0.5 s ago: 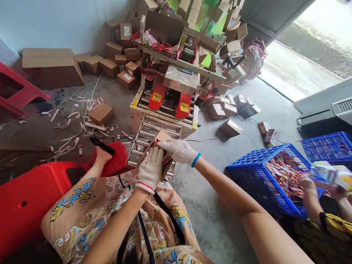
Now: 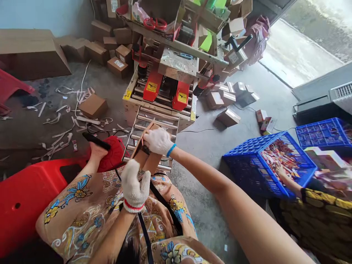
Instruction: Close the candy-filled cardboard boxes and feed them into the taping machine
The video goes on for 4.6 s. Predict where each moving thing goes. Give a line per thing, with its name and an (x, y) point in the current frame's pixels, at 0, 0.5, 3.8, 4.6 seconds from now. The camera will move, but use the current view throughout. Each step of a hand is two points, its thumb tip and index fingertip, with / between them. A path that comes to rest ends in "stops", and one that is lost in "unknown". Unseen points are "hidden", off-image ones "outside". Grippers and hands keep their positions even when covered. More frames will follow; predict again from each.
left hand: (148, 169)/(142, 156) (147, 160)/(136, 150) unknown
right hand: (147, 142)/(149, 141) (147, 146)/(147, 138) outside (163, 141)/(161, 132)

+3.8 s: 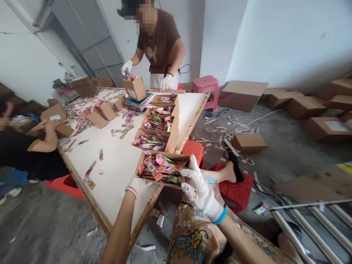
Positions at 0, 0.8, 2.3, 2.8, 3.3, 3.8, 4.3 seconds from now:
candy-filled cardboard box: (164, 170) outside outside outside outside outside outside
left hand: (141, 161)/(142, 160) (339, 223)/(320, 204) outside outside outside outside outside
right hand: (183, 185)/(180, 174) outside outside outside outside outside outside

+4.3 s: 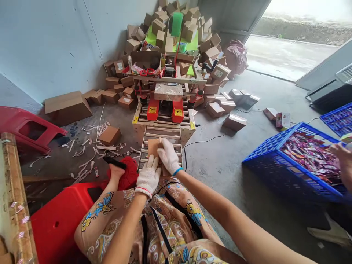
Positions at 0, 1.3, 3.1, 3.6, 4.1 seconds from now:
candy-filled cardboard box: hidden outside (151, 165) (160, 158) (157, 160)
left hand: (158, 169)/(158, 158) (118, 202)/(120, 209) unknown
right hand: (159, 150)/(161, 140) (105, 187)/(99, 177) (163, 155)/(163, 149) (168, 158)/(165, 150) (161, 155)/(161, 148)

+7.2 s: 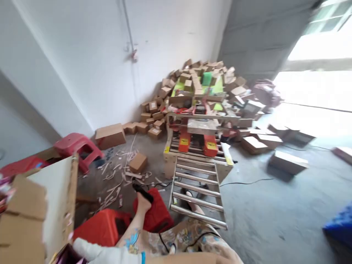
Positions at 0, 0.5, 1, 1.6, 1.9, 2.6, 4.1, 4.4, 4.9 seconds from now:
candy-filled cardboard box: (67, 257) (200, 192) (202, 188) (203, 193) (201, 189) (208, 191) (208, 191) (208, 187) (199, 150)
right hand: (74, 260)/outside (211, 175)/(208, 173) (206, 179)/(205, 180) (198, 186)/(196, 175) (199, 197)/(193, 181) (208, 183)/(201, 169) (208, 177)/(206, 169) (204, 184)/(204, 173) (197, 161)/(199, 153)

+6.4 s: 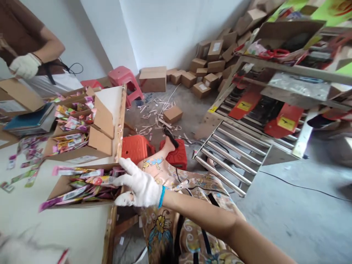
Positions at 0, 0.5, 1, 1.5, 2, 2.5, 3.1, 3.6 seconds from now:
candy-filled cardboard box: (85, 188) (144, 163) (256, 149) (261, 149) (247, 148) (248, 150) (245, 156) (253, 137)
right hand: (114, 208)/(113, 182) (172, 161)/(169, 143) (284, 145)/(280, 137) (277, 151)/(285, 137) (272, 151)/(267, 142) (255, 141)/(255, 145) (267, 140)/(267, 133) (242, 151)/(245, 136)

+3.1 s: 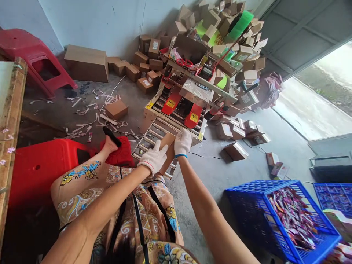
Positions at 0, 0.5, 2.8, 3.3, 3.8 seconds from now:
candy-filled cardboard box: (166, 152) (172, 135) hidden hidden hidden
candy-filled cardboard box: hidden hidden (147, 148) (169, 147) (170, 148)
left hand: (165, 157)/(166, 148) (152, 146)/(156, 143) unknown
right hand: (179, 136)/(181, 130) (166, 148)/(168, 134) (166, 139)/(168, 131) (177, 140)/(175, 140) (172, 134)/(172, 124)

